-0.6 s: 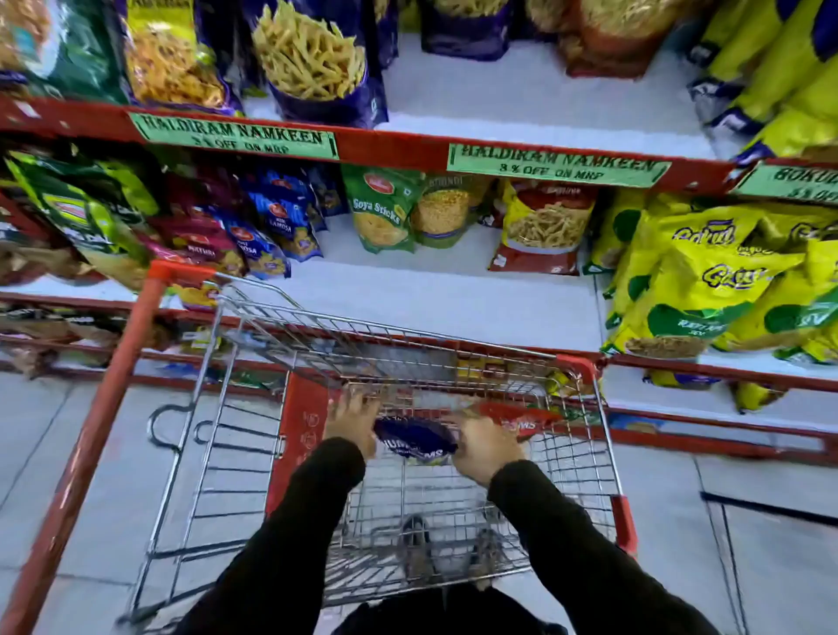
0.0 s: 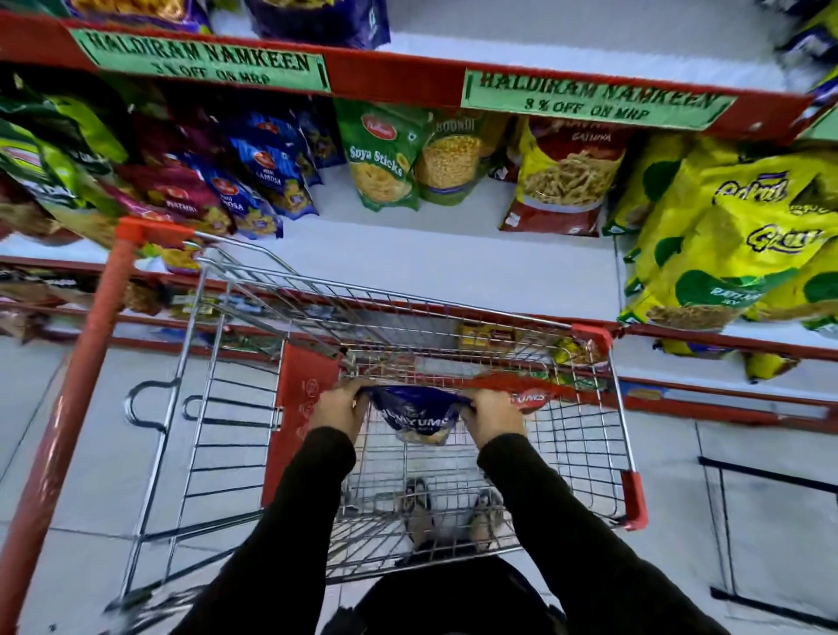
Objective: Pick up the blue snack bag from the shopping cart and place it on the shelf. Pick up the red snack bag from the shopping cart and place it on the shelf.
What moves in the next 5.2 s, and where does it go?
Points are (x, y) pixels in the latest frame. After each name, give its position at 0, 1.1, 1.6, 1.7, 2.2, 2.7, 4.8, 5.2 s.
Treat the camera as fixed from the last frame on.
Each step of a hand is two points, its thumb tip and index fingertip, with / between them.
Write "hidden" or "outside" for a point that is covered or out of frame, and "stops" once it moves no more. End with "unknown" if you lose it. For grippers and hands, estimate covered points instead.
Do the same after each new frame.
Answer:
blue Numyums snack bag: (418, 412) (634, 124) outside outside outside outside outside outside
left hand: (362, 394)/(367, 385) outside outside outside outside outside (474, 394)/(467, 383) (492, 378)/(485, 372)
right hand: (461, 404)/(461, 404) outside outside outside outside outside (563, 400)/(554, 383) (587, 387)/(581, 377)

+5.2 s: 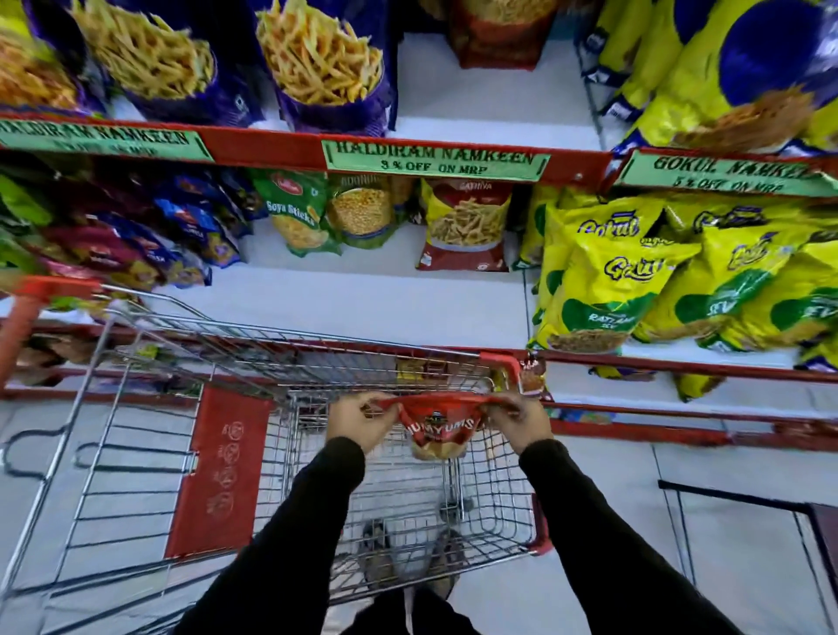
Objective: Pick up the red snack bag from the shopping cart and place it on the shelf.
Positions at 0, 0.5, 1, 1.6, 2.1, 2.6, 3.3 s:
red Numyums snack bag: (440, 424) (449, 363) (520, 129) outside outside outside outside
left hand: (398, 410)/(392, 404) (396, 309)/(388, 307) outside outside outside (471, 76)/outside (470, 103)/(474, 24)
right hand: (489, 413)/(485, 404) (522, 328)/(525, 323) outside outside outside (551, 52)/(557, 8) (569, 96)/(578, 51)

